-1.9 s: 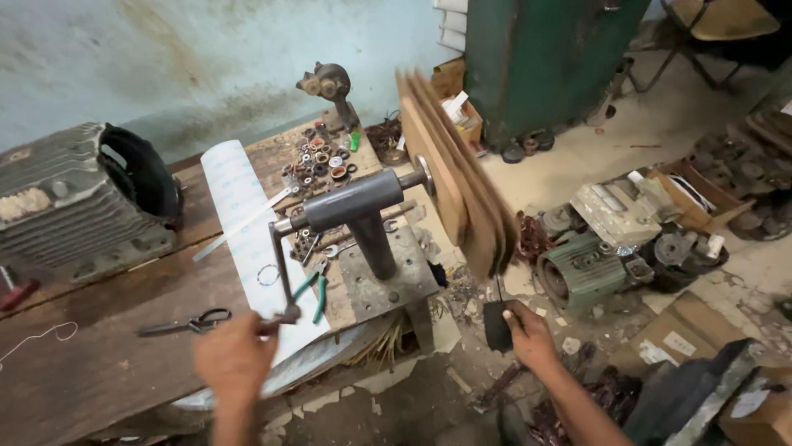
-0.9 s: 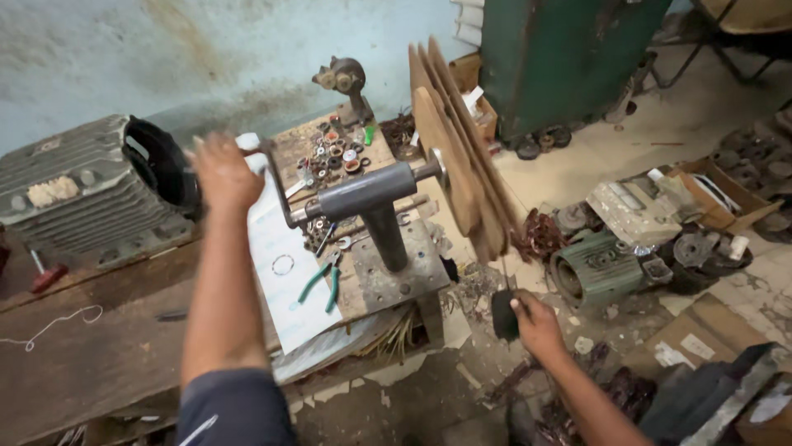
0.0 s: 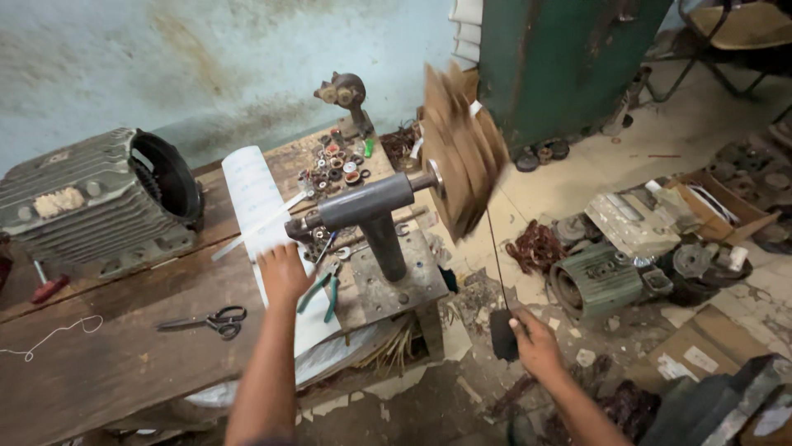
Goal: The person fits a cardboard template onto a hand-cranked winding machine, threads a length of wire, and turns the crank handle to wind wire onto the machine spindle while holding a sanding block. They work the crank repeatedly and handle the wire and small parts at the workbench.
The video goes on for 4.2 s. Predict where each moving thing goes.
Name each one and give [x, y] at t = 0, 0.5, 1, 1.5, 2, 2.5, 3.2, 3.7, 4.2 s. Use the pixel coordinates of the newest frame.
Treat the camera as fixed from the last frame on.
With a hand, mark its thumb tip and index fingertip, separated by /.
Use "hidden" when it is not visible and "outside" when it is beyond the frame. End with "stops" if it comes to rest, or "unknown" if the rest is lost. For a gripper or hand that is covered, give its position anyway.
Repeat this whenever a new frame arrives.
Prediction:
metal crank handle of winding machine: [301, 240] [274, 193] [280, 252] [304, 258] [289, 217] [268, 206] [268, 213] [300, 267] [289, 208]
brown layered winding template: [463, 149] [455, 162] [471, 178] [455, 166] [468, 184] [456, 148] [462, 143] [461, 172] [465, 180]
black sanding pad: [504, 334] [510, 339] [509, 339] [508, 338] [503, 338] [504, 333] [501, 315] stops
copper wire strand: [497, 263] [506, 289] [508, 285] [506, 295] [504, 294] [501, 273] [499, 258] [502, 285] [499, 279]
left hand: [320, 263]/[293, 243] [250, 165]/[228, 147] [246, 265]/[234, 279] [316, 301]/[297, 293] [292, 218]/[265, 186] [216, 184]/[209, 189] [218, 200]/[207, 203] [303, 315]/[285, 314] [296, 225]/[262, 177]
right hand: [511, 317]/[511, 311] [517, 323]/[517, 319] [516, 322]/[516, 316] [514, 321]/[516, 313] [509, 319]/[508, 313] [510, 316]/[510, 308] [508, 299]/[509, 294] stops

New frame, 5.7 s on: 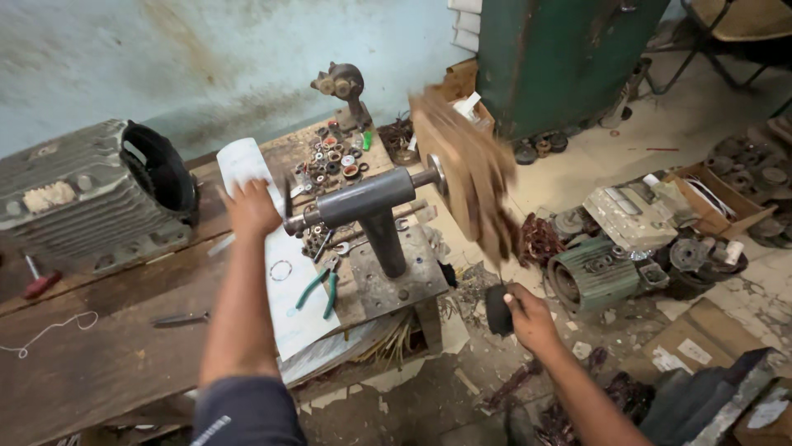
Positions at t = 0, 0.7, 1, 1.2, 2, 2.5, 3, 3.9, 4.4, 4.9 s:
metal crank handle of winding machine: [287, 202] [285, 198] [294, 264] [264, 209] [268, 189] [300, 235] [289, 209] [298, 248] [271, 242] [287, 209]
brown layered winding template: [468, 176] [465, 174] [465, 172] [457, 140] [452, 153] [455, 146] [457, 172] [449, 154] [468, 160] [459, 171]
black sanding pad: [497, 310] [496, 311] [498, 314] [500, 314] [502, 309] [526, 312] [530, 406] [485, 302] [498, 342] [497, 334]
copper wire strand: [500, 274] [498, 276] [501, 282] [495, 250] [504, 269] [510, 226] [516, 303] [485, 268] [490, 279] [490, 278]
left hand: [279, 195]/[263, 164] [276, 189]/[253, 153] [290, 305]/[275, 313] [220, 189]/[203, 199] [232, 165]/[206, 151] [311, 265]/[292, 242] [295, 213]/[276, 192] [314, 288]/[297, 279] [235, 269]/[221, 275] [295, 232]/[271, 189]
right hand: [505, 292]/[504, 287] [503, 294]/[503, 288] [507, 297]/[506, 293] [508, 297]/[508, 293] [512, 294]/[510, 291] [544, 296]/[535, 281] [553, 392]/[550, 372] [490, 287]/[490, 279] [504, 325]/[507, 318] [504, 319]/[505, 312]

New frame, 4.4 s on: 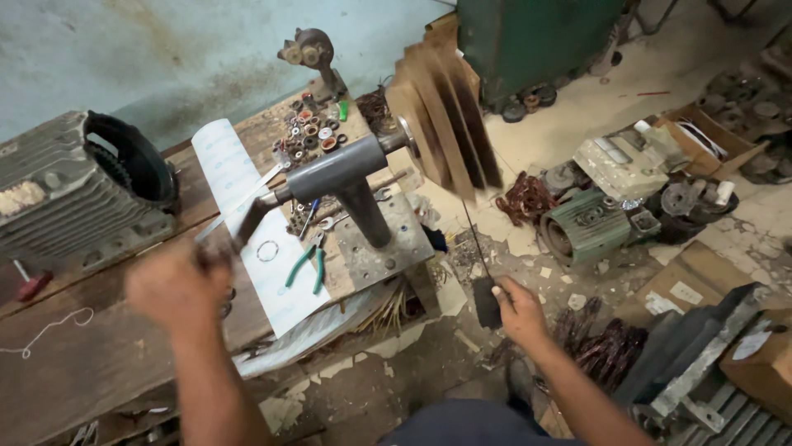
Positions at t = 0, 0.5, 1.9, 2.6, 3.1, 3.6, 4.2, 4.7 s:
metal crank handle of winding machine: [249, 224] [264, 189] [253, 175] [258, 174] [234, 191] [278, 245] [283, 229] [262, 182]
brown layered winding template: [443, 121] [438, 133] [436, 125] [441, 129] [433, 99] [439, 133] [430, 125] [443, 140]
left hand: [215, 254]/[201, 262] [276, 212]/[245, 169] [243, 175]/[206, 135] [241, 164]/[215, 135] [195, 180]/[171, 193] [280, 285]/[264, 292] [305, 270]/[280, 262] [253, 173]/[231, 152]

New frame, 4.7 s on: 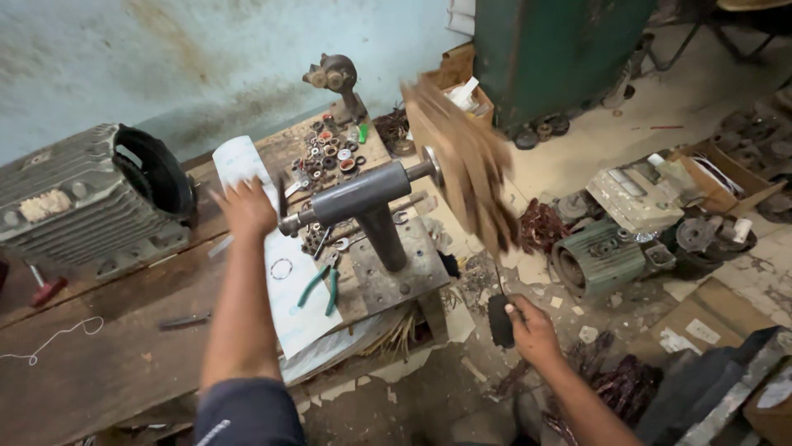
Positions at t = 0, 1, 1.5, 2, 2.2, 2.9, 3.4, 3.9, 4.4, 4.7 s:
metal crank handle of winding machine: [282, 201] [295, 264] [285, 207] [258, 193] [284, 215] [282, 221] [262, 191] [284, 256] [296, 234] [260, 224]
brown layered winding template: [462, 167] [463, 162] [462, 163] [448, 140] [461, 162] [464, 153] [448, 144] [468, 169] [454, 134] [463, 129]
copper wire strand: [499, 276] [498, 282] [494, 270] [496, 276] [495, 275] [494, 259] [494, 274] [496, 279] [491, 257] [492, 246]
left hand: [273, 191]/[254, 170] [293, 305]/[276, 313] [297, 217]/[262, 189] [210, 168]/[197, 177] [294, 208]/[268, 188] [287, 225]/[271, 199] [226, 165]/[193, 149] [265, 291]/[249, 305] [317, 264]/[292, 249] [215, 219]/[204, 237]

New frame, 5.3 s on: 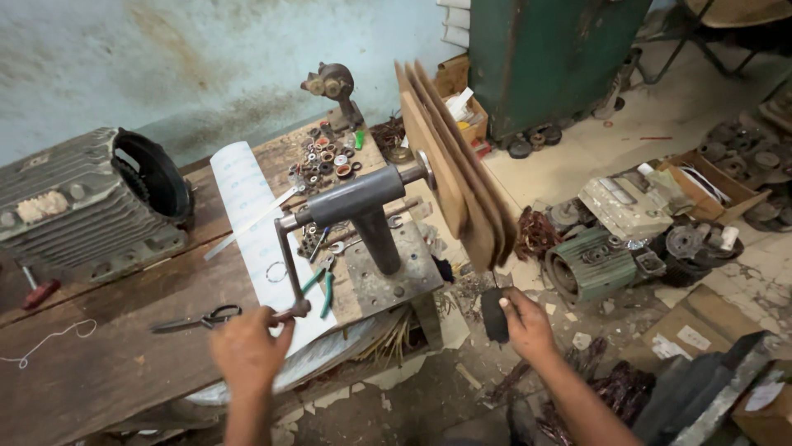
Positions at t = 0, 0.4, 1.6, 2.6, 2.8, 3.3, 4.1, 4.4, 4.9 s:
metal crank handle of winding machine: [290, 263] [268, 194] [260, 234] [273, 233] [282, 231] [294, 226] stops
brown layered winding template: [455, 166] [447, 160] [408, 155] [425, 148] [431, 149] [464, 149] [464, 172] stops
black sanding pad: [495, 315] [492, 325] [465, 297] [478, 302] [485, 303] [534, 307] [516, 297] [547, 284] [552, 335]
copper wire strand: [494, 279] [489, 279] [461, 247] [469, 249] [477, 250] [510, 220] [488, 226] [479, 242] [480, 254]
left hand: [289, 317]/[272, 318] [252, 180]/[223, 151] [310, 262]/[262, 226] [312, 259]/[264, 229] [313, 258]/[270, 233] [316, 260]/[286, 234] [510, 264]/[512, 259] [497, 275]/[498, 275] [500, 283]/[500, 285]
right hand: [503, 301]/[503, 296] [500, 307]/[500, 299] [483, 290]/[481, 279] [491, 292]/[491, 289] [497, 293]/[499, 286] [548, 297]/[540, 291] [529, 285]/[520, 280] [565, 277]/[561, 270] [532, 321]/[538, 306]

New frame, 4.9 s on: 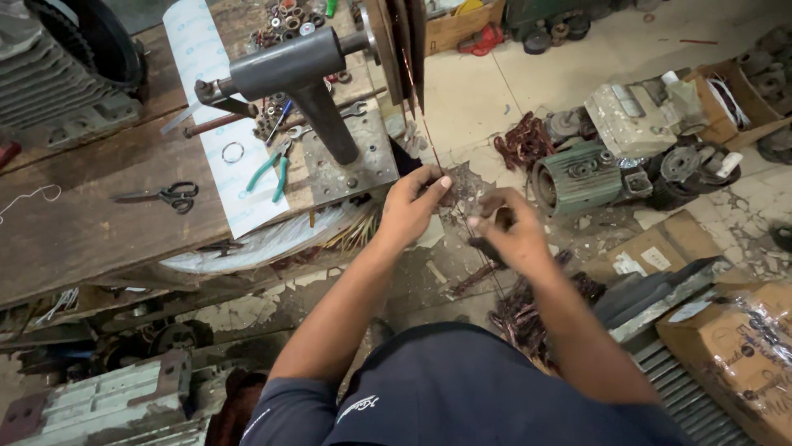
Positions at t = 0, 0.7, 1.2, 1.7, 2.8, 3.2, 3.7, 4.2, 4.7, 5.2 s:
black sanding pad: [493, 238] [476, 251] [486, 238] [480, 239] [457, 153] [467, 166] [444, 186] [445, 182] [469, 165] [432, 175]
copper wire strand: [433, 149] [434, 144] [430, 151] [426, 144] [432, 159] [432, 155] [425, 140] [425, 138] [428, 153] [425, 131]
left hand: [446, 181]/[448, 183] [448, 189]/[453, 197] [443, 192]/[447, 197] [441, 188]/[440, 186] [443, 201]/[442, 203] [446, 199]/[445, 202] [444, 199]/[443, 201] [444, 198]/[445, 200] [443, 199]/[444, 201] [446, 205]/[448, 205]
right hand: [476, 222]/[485, 209] [466, 225]/[470, 220] [479, 199]/[481, 196] [466, 215]/[458, 214] [474, 142]/[465, 125] [465, 149]/[460, 140] [452, 176]/[449, 173] [457, 178]/[454, 174] [484, 152]/[483, 145] [452, 173]/[444, 153]

